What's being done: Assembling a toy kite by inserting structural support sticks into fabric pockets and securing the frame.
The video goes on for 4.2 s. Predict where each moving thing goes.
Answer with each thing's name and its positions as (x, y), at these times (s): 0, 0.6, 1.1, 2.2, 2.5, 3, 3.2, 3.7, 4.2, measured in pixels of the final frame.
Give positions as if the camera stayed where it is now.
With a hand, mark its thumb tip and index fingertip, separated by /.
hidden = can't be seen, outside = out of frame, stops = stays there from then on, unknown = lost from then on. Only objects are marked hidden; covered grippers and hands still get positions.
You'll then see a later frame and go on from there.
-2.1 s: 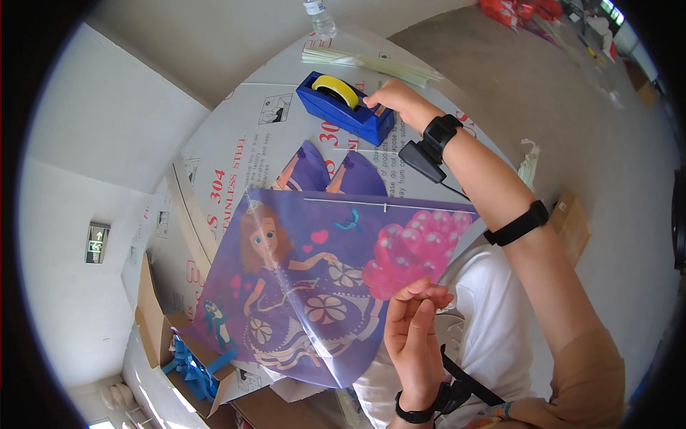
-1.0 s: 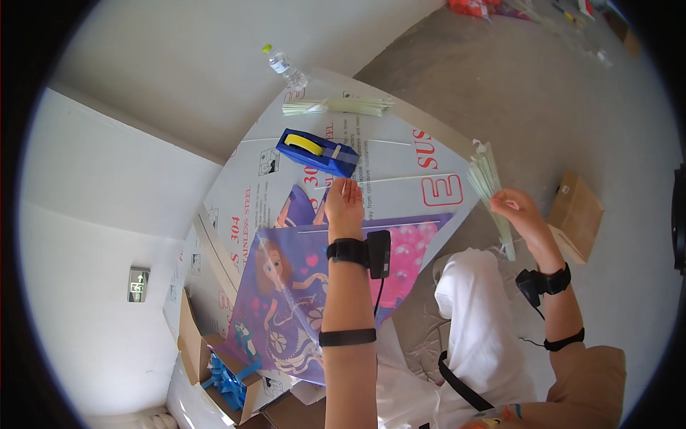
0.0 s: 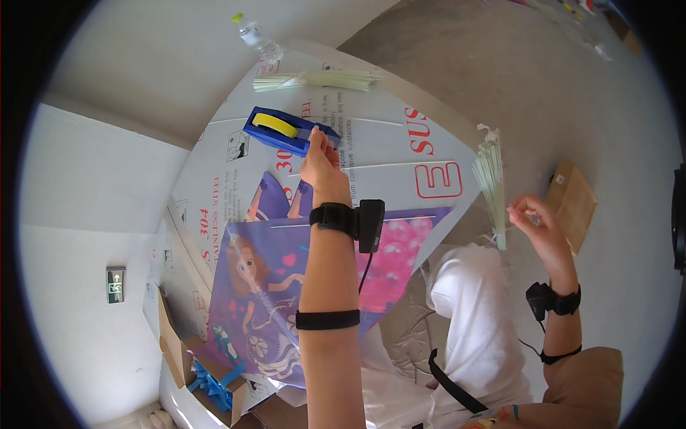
clear tape strip: (420, 174) (369, 202) (338, 222) (352, 218) stops
left hand: (312, 127)/(321, 132) (234, 179)/(239, 175) (242, 224)/(242, 221) (256, 222)/(259, 222) (263, 220)/(262, 219) (266, 222)/(266, 223) stops
right hand: (513, 212)/(517, 218) (480, 223)/(482, 222) (435, 221)/(436, 221) (443, 215)/(450, 203) stops

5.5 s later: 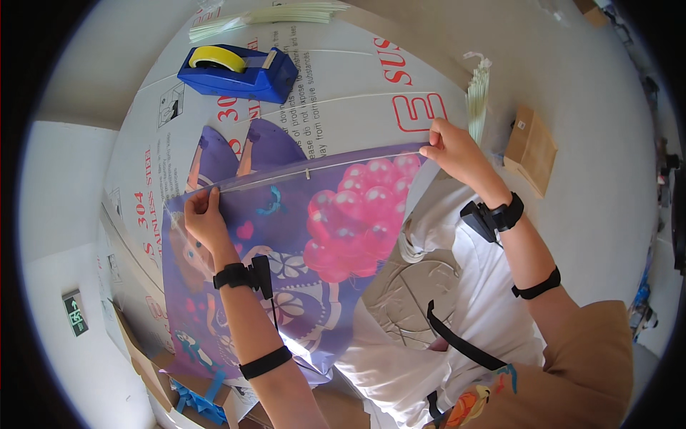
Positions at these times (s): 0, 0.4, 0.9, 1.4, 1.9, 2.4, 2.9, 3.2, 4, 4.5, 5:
left hand: (213, 187)/(207, 192) (218, 183)/(214, 186) (221, 186)/(217, 187) (220, 188)/(214, 189) (221, 182)/(217, 188) (216, 188)/(211, 191) (237, 185)/(216, 175) (337, 200)/(310, 168) (314, 207)/(276, 175) (240, 209)/(213, 191) (307, 125)/(304, 107)
right hand: (424, 150)/(436, 142) (407, 125)/(423, 117) (209, 168)/(218, 176) (282, 152)/(285, 157) (295, 144)/(295, 149) (342, 144)/(337, 150) (414, 154)/(411, 138) (365, 199)/(355, 170) (389, 187)/(378, 164) (389, 186)/(377, 165) (365, 188)/(364, 182)

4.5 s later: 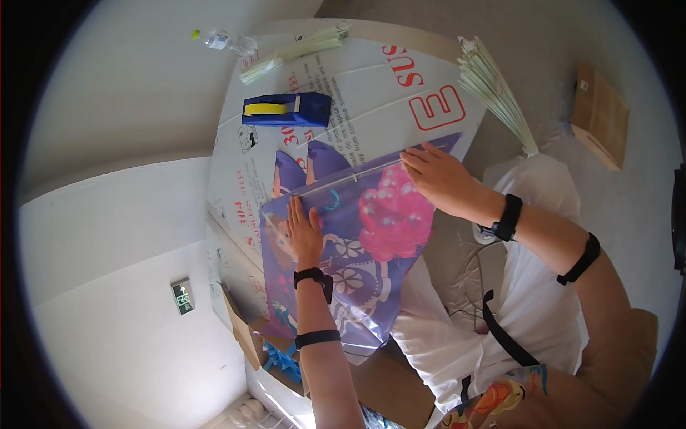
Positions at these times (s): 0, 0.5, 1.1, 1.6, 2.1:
purple princess kite: (337, 241) (337, 241) (337, 241) (332, 231) (306, 272)
thin white support stick with connector: (359, 115) (359, 115) (370, 121) (300, 297) (316, 330)
left hand: (314, 209)/(294, 197) (350, 138)/(344, 124) (358, 129)/(358, 126) (317, 301)/(315, 293) (343, 325)/(331, 318)
right hand: (423, 180)/(409, 163) (400, 184)/(398, 180) (398, 215)/(377, 195) (392, 160)/(383, 140) (361, 333)/(352, 320)

